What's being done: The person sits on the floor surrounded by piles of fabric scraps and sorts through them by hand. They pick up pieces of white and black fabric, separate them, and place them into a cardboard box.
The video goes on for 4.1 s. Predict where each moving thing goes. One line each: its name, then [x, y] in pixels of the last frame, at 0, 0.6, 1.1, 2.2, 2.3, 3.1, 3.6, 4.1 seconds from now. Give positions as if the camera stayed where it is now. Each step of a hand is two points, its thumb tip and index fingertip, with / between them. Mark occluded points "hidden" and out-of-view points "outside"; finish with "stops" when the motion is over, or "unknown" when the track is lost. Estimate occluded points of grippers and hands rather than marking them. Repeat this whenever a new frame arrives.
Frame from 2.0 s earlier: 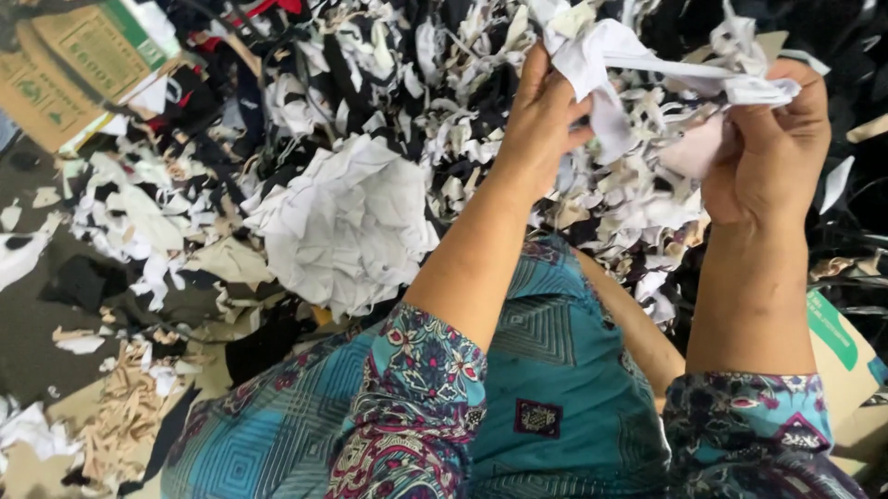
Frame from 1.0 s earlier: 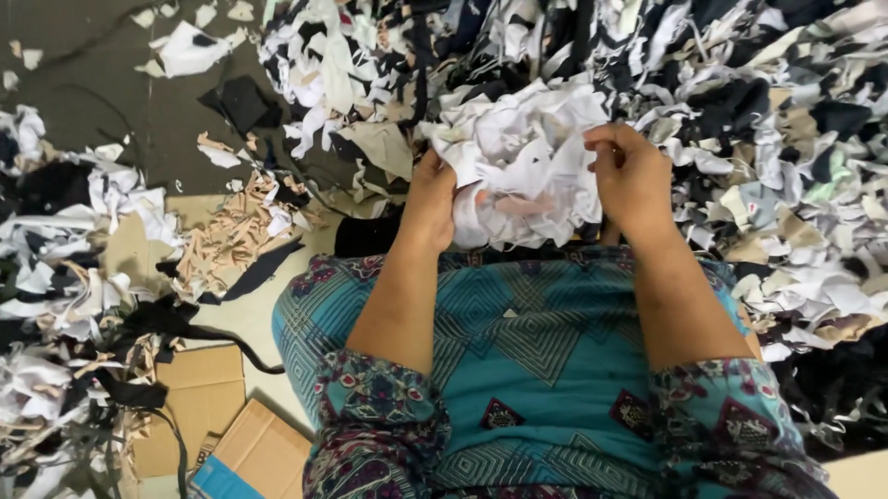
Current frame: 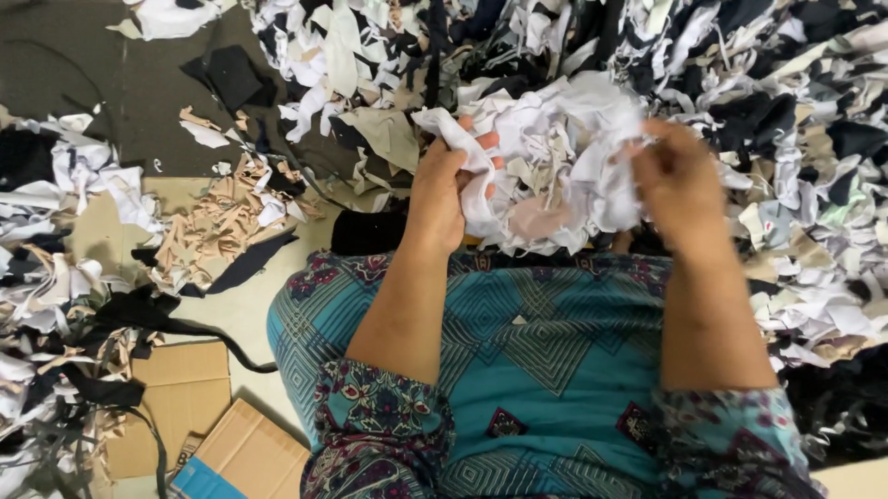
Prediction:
bunch of white fabric strips: [469, 159] [510, 142] [553, 150] [511, 147] [525, 151] [540, 164] stops
left hand: [465, 154]/[469, 121] [533, 161]/[519, 146] [559, 181]/[566, 158] [550, 165]/[520, 159] [573, 177]/[542, 164] [543, 181]/[545, 146] [542, 167]/[546, 155] [544, 179]/[539, 163]
right hand: [634, 154]/[631, 131] [632, 148]/[634, 148] [614, 186]/[622, 180] [622, 147]/[614, 148] [603, 154]/[595, 147] [564, 166]/[560, 164] [547, 172]/[545, 170] [558, 176]/[556, 177]

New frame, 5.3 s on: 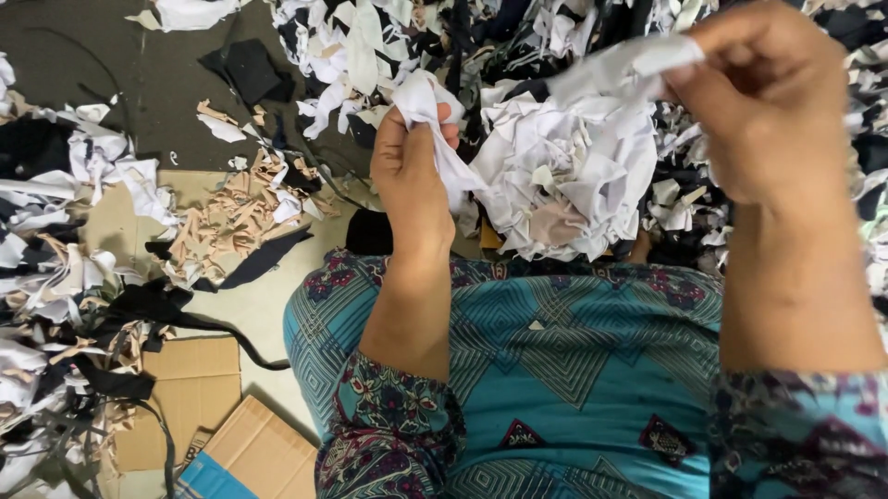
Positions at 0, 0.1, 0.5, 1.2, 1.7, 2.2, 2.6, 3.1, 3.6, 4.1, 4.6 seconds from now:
bunch of white fabric strips: [433, 122] [428, 118] [429, 117] [501, 153] [477, 129] [429, 119] [513, 135] [551, 152] [578, 176] [580, 181] [584, 183]
white fabric strip: [631, 65] [579, 53] [564, 102] hidden hidden hidden hidden hidden hidden hidden hidden
white fabric strip: hidden hidden hidden hidden [603, 122] [601, 146] hidden hidden hidden hidden hidden
left hand: [422, 127]/[429, 97] [416, 125]/[421, 95] [420, 122]/[423, 93] [497, 144]/[491, 114] [445, 118]/[456, 95] [427, 120]/[429, 82] [510, 142]/[536, 116] [552, 178]/[568, 166] [580, 181]/[576, 161] [580, 188]/[576, 176] [580, 182]/[579, 176]
right hand: [671, 56]/[678, 54] [619, 50]/[624, 41] [614, 104]/[602, 110] [522, 159]/[521, 109] [650, 120]/[649, 126] [629, 130]/[628, 125] [574, 157]/[570, 150] [556, 184]/[565, 179] [586, 176]/[585, 174] [587, 187]/[588, 185] [593, 189]/[596, 189]

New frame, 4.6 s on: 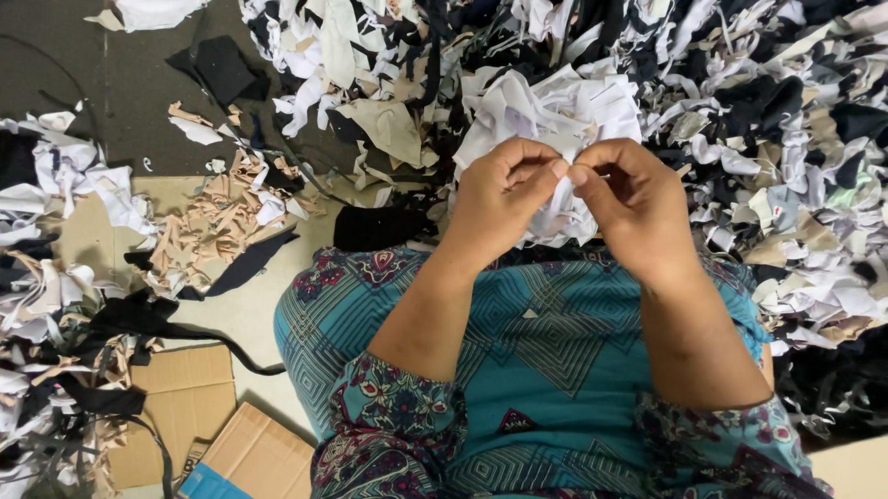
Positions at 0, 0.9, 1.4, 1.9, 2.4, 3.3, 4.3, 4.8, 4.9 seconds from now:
bunch of white fabric strips: [566, 166] [476, 111] [561, 156] [475, 133] [429, 105] [516, 122] hidden hidden hidden
narrow white fabric strip: hidden hidden hidden [662, 133] [579, 113] hidden hidden hidden hidden
left hand: [561, 165]/[561, 160] [465, 111]/[459, 107] [556, 162]/[542, 87] [431, 121]/[430, 75] [421, 114]/[430, 74] [498, 135]/[516, 97] [536, 158]/[543, 95] [545, 157]/[550, 115] [543, 159]/[548, 119]
right hand: [575, 172]/[578, 172] [646, 135]/[636, 122] [569, 171]/[581, 156] [705, 130]/[739, 115] [621, 100]/[627, 88] [644, 127]/[602, 100] [605, 148]/[602, 110] [552, 149]/[557, 109] [553, 151]/[558, 109]

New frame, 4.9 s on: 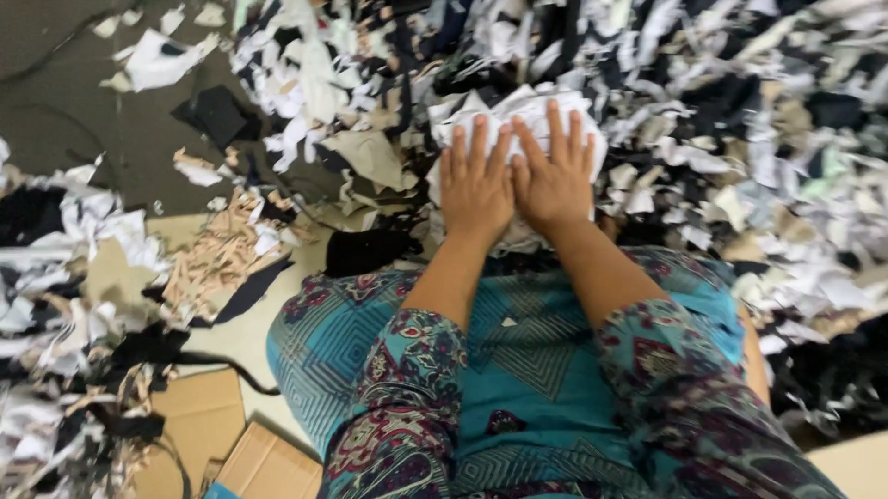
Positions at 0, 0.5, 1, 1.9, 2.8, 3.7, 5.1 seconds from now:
cardboard sheet with green stripe: [877, 464] [877, 464] [877, 464] outside [508, 154] stops
left hand: [509, 165]/[507, 129] [525, 171]/[527, 132] [782, 367]/[804, 363] outside [455, 191]/[417, 160] [517, 142]/[514, 103] [842, 119]/[840, 63]
right hand: [515, 158]/[515, 118] [528, 167]/[539, 125] [766, 405]/[776, 386] outside [572, 176]/[596, 147] [521, 151]/[529, 106] outside

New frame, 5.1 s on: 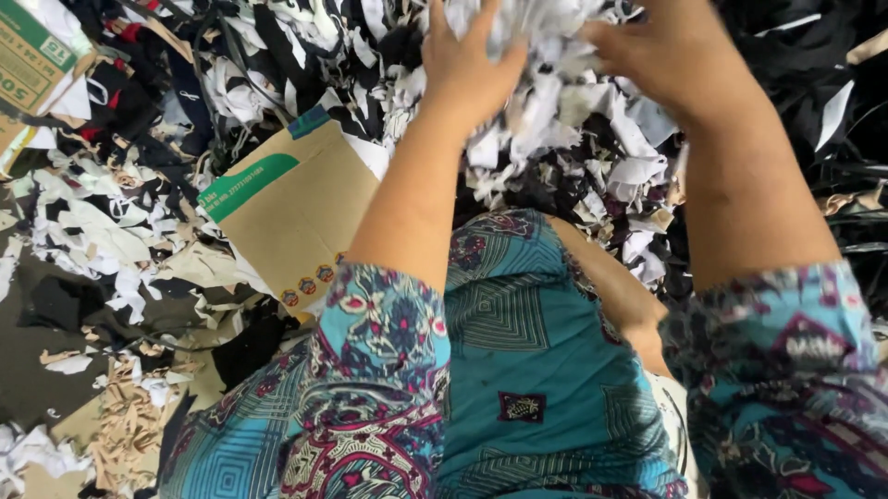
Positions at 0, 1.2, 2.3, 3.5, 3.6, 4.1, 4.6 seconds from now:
white fabric piece with a long tail: hidden [585, 65] [320, 196] [287, 215] [287, 214] [296, 246] [194, 252]
broad white fabric piece: hidden hidden [329, 185] [296, 198] [294, 198] [302, 214] [329, 164]
left hand: [524, 42]/outside [555, 141]/[530, 81] [229, 257]/[215, 236] [261, 250]/[268, 241] [262, 252]/[267, 241] [242, 265]/[248, 254] [140, 278]/[144, 274]
right hand: [619, 29]/outside [623, 94]/[600, 67] [338, 184]/[323, 163] [288, 238]/[292, 235] [287, 237]/[289, 236] [292, 232]/[296, 231] [299, 162]/[271, 148]

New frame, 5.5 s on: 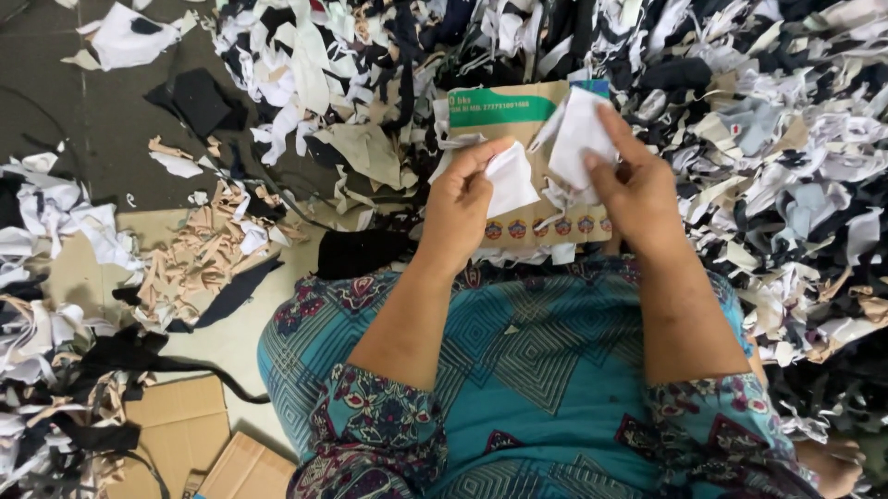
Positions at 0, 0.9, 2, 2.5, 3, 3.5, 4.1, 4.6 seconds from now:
white fabric piece with a long tail: [502, 177] [491, 175] hidden [483, 188] [483, 188] [483, 188] [483, 188] hidden
grey fabric piece: hidden hidden hidden [851, 224] outside outside [569, 154] [463, 131]
long white fabric scrap: hidden hidden hidden hidden [780, 199] [790, 192] [435, 174] [443, 180]
left hand: [483, 185]/[507, 145] [474, 188]/[473, 139] [518, 173]/[520, 131] [625, 208]/[662, 173] [773, 215]/[759, 199] [800, 193]/[797, 185] [434, 177]/[454, 166] [454, 181]/[432, 163]
right hand: [586, 167]/[596, 119] [507, 177]/[510, 153] [525, 170]/[542, 121] [658, 238]/[654, 218] outside outside [565, 130]/[548, 119] [481, 161]/[478, 155]

